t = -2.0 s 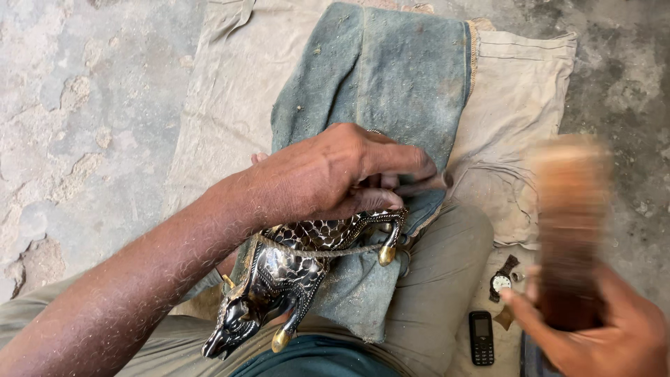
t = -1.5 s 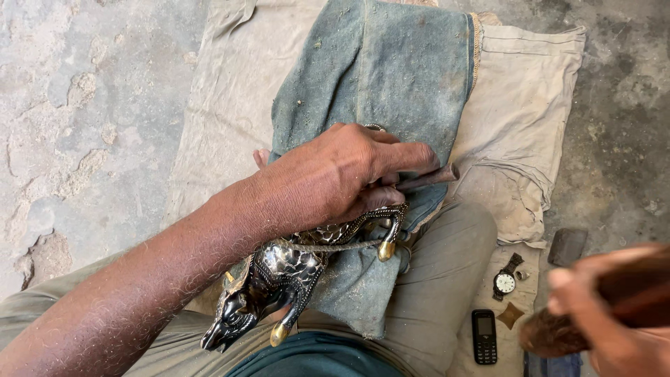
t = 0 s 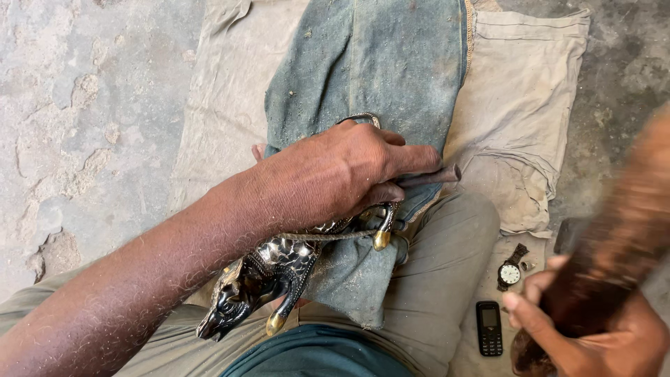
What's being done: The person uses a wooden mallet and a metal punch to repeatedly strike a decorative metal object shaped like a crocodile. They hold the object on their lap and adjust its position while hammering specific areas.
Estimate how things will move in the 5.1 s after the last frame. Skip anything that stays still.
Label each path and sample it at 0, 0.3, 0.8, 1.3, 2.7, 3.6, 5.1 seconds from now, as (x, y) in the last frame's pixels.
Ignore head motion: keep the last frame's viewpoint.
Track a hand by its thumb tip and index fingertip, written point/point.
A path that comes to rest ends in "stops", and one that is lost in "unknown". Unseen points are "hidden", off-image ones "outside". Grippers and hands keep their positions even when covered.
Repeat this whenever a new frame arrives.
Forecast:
wooden mallet stick: (607, 251) (602, 258) (536, 258) (548, 271) (635, 338) (647, 336) (525, 263)
metal punch: (423, 179) (422, 189) (426, 186) (426, 196) (429, 195) (426, 192) (435, 186)
left hand: (411, 201)/(443, 172) (412, 207)/(448, 174) (406, 200)/(436, 174) (388, 186)/(437, 178) (395, 184)/(439, 176) (403, 199)/(443, 172) (400, 181)/(447, 168)
right hand: (524, 299)/(547, 275) (519, 306)/(541, 294) (483, 316)/(518, 285) (491, 321)/(523, 300) (507, 310)/(541, 311) (532, 314)/(552, 320) (509, 323)/(549, 300)

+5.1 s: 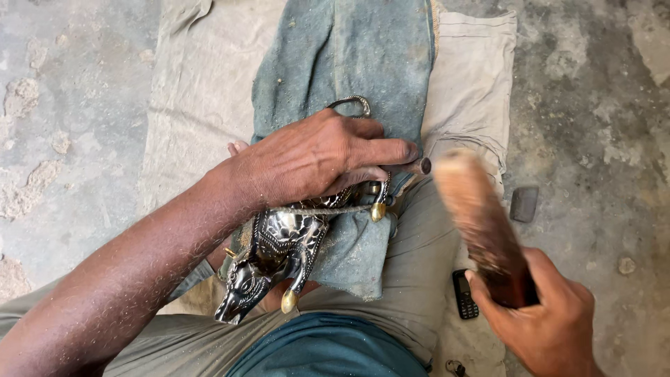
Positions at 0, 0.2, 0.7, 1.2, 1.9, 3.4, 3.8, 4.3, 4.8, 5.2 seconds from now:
wooden mallet stick: (486, 230) (488, 230) (546, 236) (488, 246) (404, 252) (477, 219) (559, 228) (556, 227) (506, 217) (584, 260)
metal punch: (408, 167) (407, 170) (409, 170) (412, 180) (211, 206) (349, 148) (408, 166) (420, 180) (425, 181) (429, 200)
left hand: (376, 165)/(418, 150) (381, 167)/(417, 152) (387, 178)/(412, 157) (381, 173)/(425, 163) (222, 210)/(229, 216) (360, 179)/(358, 172) (402, 187)/(424, 149) (380, 174)/(437, 159) (399, 177)/(443, 160) (409, 207)/(450, 187)
right hand: (478, 285)/(508, 259) (484, 281)/(509, 255) (491, 274)/(522, 251) (479, 282)/(507, 262) (389, 247)/(392, 231) (449, 257)/(457, 224) (486, 255)/(502, 234) (498, 235)/(519, 210) (487, 255)/(503, 231) (487, 260)/(497, 246)

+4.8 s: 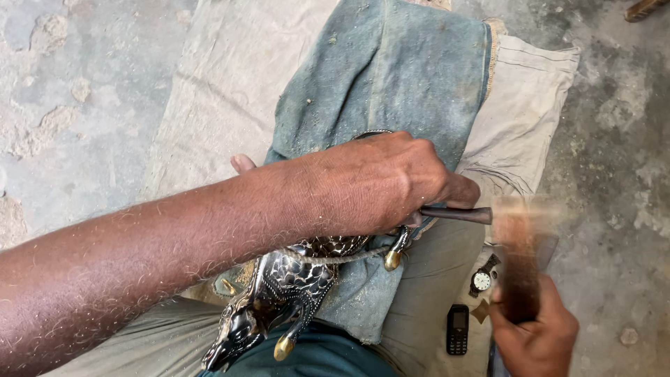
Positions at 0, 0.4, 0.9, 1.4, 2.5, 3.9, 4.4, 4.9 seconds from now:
wooden mallet stick: (518, 262) (590, 327) (567, 348) (601, 287) (519, 217) (511, 199) (550, 193) (609, 193)
metal punch: (448, 214) (448, 235) (472, 201) (426, 181) (417, 195) (414, 185) (407, 186) (402, 184)
left hand: (422, 203)/(473, 196) (425, 238)/(474, 227) (471, 236)/(514, 190) (414, 209)/(432, 174) (403, 217)/(425, 175) (402, 214)/(424, 172) (394, 215)/(411, 172) (391, 208)/(411, 173)
right hand: (489, 296)/(512, 276) (488, 299)/(502, 289) (502, 296)/(539, 308) (543, 281)/(573, 264) (539, 264)/(549, 232) (537, 258)/(545, 235) (528, 255)/(541, 220) (527, 261)/(539, 231)

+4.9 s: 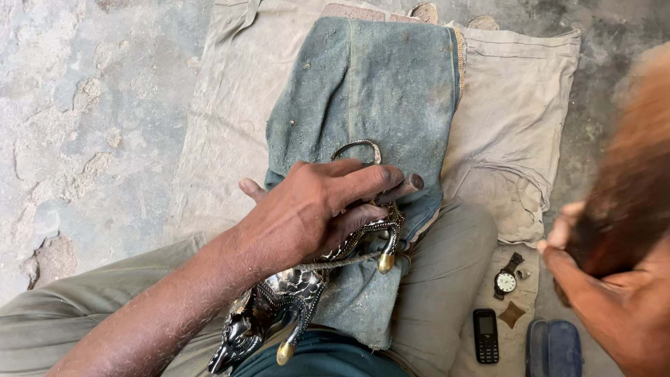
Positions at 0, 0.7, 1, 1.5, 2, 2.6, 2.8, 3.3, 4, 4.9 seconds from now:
wooden mallet stick: (628, 178) (615, 192) (602, 251) (571, 264) (578, 266) (452, 249) (461, 235) (463, 245) (453, 259) (533, 261)
metal punch: (396, 192) (403, 197) (407, 198) (406, 206) (407, 209) hidden hidden hidden (380, 169) (416, 197)
left hand: (387, 216)/(404, 180) (388, 221)/(412, 181) (395, 225)/(411, 191) (385, 230)/(413, 194) (385, 229)/(418, 200) (306, 280)/(318, 260) (301, 273)/(312, 249) (299, 270)/(308, 244) (367, 189)/(364, 181) (391, 220)/(432, 189)
right hand: (547, 258)/(558, 225) (550, 270)/(566, 233) (524, 273)/(545, 253) (497, 303)/(518, 285) (487, 316)/(506, 291) (429, 262)/(440, 258) (426, 259)/(437, 250) (435, 256)/(445, 249) (426, 287)/(437, 268) (462, 281)/(484, 255)

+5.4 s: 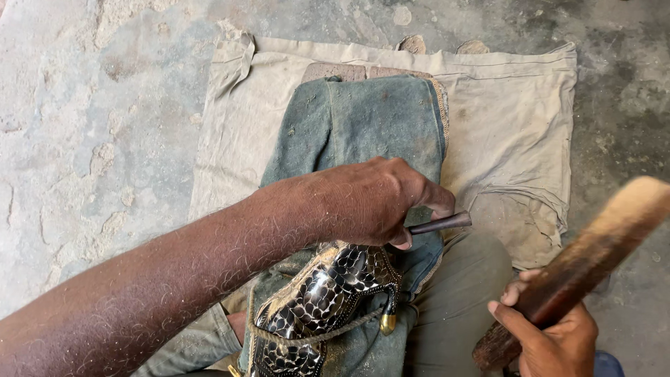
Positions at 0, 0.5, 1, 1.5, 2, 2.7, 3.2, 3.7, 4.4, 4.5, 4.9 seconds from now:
wooden mallet stick: (574, 272) (588, 271) (593, 268) (598, 271) (589, 275) (586, 315) (514, 316) (511, 293) (518, 296) (530, 301) (482, 293)
metal punch: (433, 225) (440, 225) (446, 223) (451, 228) (455, 231) (435, 216) (440, 244) (431, 252) stops
left hand: (407, 252)/(456, 214) (414, 253)/(457, 219) (420, 253)/(461, 222) (421, 255)/(468, 223) (421, 253)/(459, 227) (412, 244)/(445, 209) (410, 258)/(445, 232) (415, 232)/(447, 236) (397, 238)/(436, 235) (403, 239)/(428, 242) (403, 235)/(436, 236)
right hand: (499, 311)/(512, 278) (503, 307)/(521, 274) (506, 307)/(523, 275) (513, 311)/(533, 279) (515, 314)/(535, 288) (512, 307)/(549, 290) (476, 326)/(493, 299) (460, 336)/(478, 316) (470, 343)/(486, 313) (469, 344)/(482, 315) (468, 346)/(476, 317)

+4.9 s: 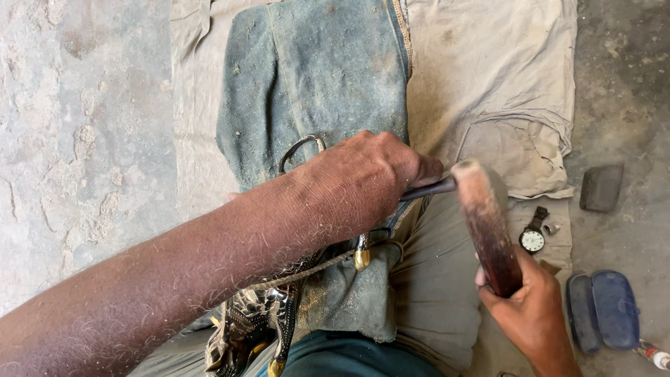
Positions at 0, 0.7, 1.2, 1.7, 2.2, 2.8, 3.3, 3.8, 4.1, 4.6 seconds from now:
wooden mallet stick: (488, 230) (499, 234) (518, 233) (539, 200) (495, 206) (485, 187) (486, 191) (482, 205) (554, 197) (561, 199)
metal punch: (424, 191) (430, 193) (408, 170) (409, 175) (413, 176) stops
left hand: (395, 178)/(431, 175) (397, 178)/(447, 169) (389, 184)/(435, 134) (382, 191)/(426, 151) (382, 191)/(424, 153) (383, 173)/(427, 153) (384, 177)/(428, 156) (382, 172)/(424, 158) (380, 172)/(424, 153) (391, 176)/(435, 150)
right hand: (476, 282)/(484, 254) (473, 288)/(485, 258) (480, 278)/(491, 250) (497, 259)/(507, 226) (491, 266)/(495, 237) (481, 254)/(487, 218) (482, 247)/(490, 213) (482, 265)/(487, 234) (492, 257)/(500, 225) (493, 258)/(504, 230)

